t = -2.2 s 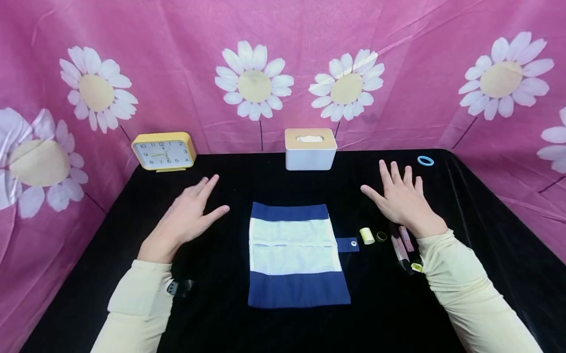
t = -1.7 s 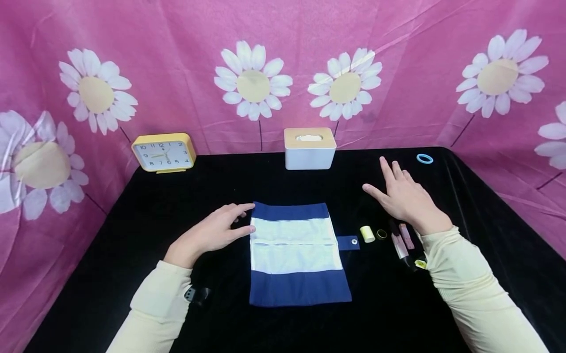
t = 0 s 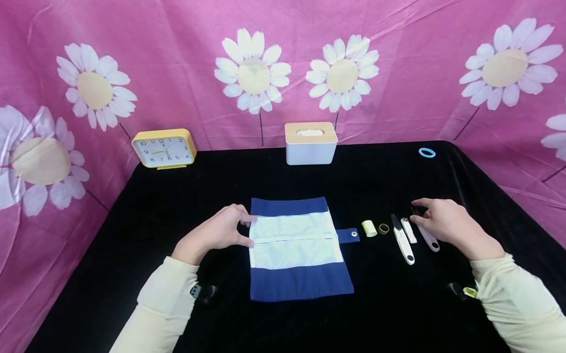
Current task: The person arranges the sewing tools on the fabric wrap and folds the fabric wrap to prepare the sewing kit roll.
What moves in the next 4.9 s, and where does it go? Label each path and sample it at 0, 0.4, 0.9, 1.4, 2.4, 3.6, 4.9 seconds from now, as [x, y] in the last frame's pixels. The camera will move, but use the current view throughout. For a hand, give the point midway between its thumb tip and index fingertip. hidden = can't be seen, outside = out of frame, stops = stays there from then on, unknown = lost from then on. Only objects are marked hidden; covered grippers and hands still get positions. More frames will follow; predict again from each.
pale pink thread snips with black cap: [426, 233] [411, 216] [369, 206] [336, 204] [324, 208] stops
right hand: [421, 210] [407, 195] [369, 186] [338, 185] [326, 192] stops

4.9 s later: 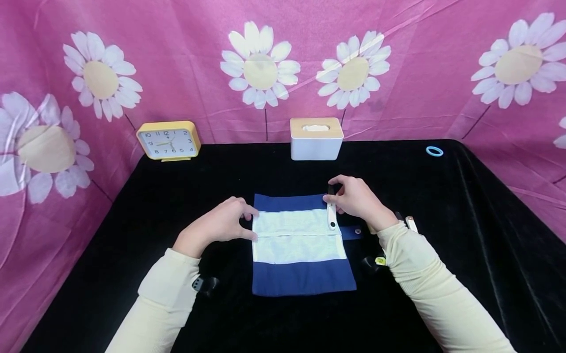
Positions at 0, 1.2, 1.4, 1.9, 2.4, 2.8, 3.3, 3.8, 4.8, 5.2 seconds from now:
pale pink thread snips with black cap: [332, 208] [332, 208] [332, 208] [334, 208] [333, 209] [332, 209] [332, 211] [333, 217] [334, 232] [336, 237]
left hand: [262, 229] [337, 232] [339, 234] [341, 235] [340, 236] [339, 236] [339, 236] [338, 235] [279, 240] [277, 243]
right hand: [333, 192] [334, 193] [335, 193] [335, 192] [336, 193] [336, 194] [335, 196] [334, 202] [333, 215] [336, 219]

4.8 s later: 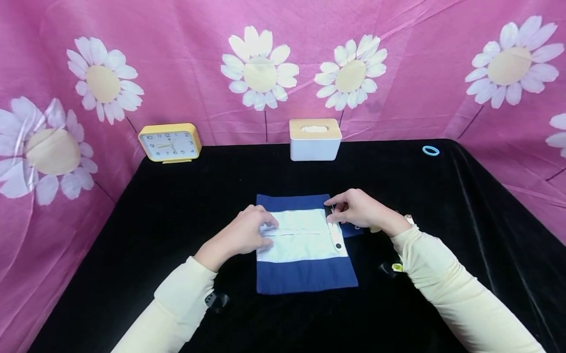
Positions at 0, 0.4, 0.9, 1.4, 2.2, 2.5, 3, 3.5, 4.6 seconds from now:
right hand: [333, 213] [336, 217] [337, 220] [336, 219] [336, 222] [337, 222] [336, 224] [338, 226] [404, 210]

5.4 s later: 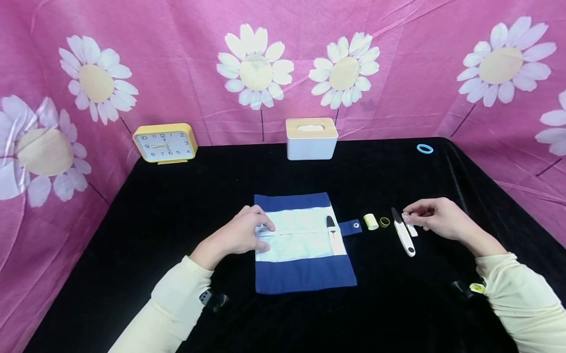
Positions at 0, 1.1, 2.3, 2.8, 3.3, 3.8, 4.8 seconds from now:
small flat pale pink sewing tool: [410, 225] [411, 223] [358, 211] [333, 213] [315, 214] stops
right hand: [415, 218] [418, 215] [363, 203] [338, 205] [322, 207] [319, 209] [318, 210]

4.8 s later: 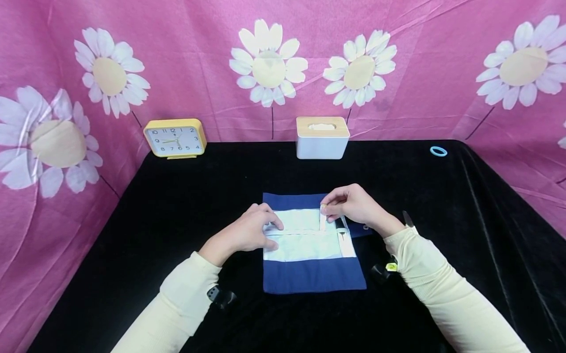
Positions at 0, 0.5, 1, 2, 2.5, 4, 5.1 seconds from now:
left hand: [285, 241] [285, 242] [285, 241] [284, 242] [284, 241] [285, 242] [323, 231]

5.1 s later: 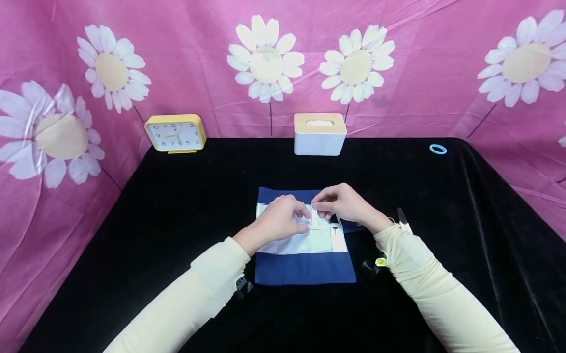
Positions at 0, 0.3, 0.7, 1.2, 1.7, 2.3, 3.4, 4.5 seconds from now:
small flat pale pink sewing tool: [315, 217] [316, 216] [316, 217] [317, 217] [316, 221] [317, 229] stops
left hand: [316, 226] [319, 228] [321, 230] [320, 229] [321, 231] [313, 235] [306, 228] [306, 233]
right hand: [319, 207] [320, 207] [320, 207] [321, 208] [320, 212] [321, 219] [343, 193] [408, 201]

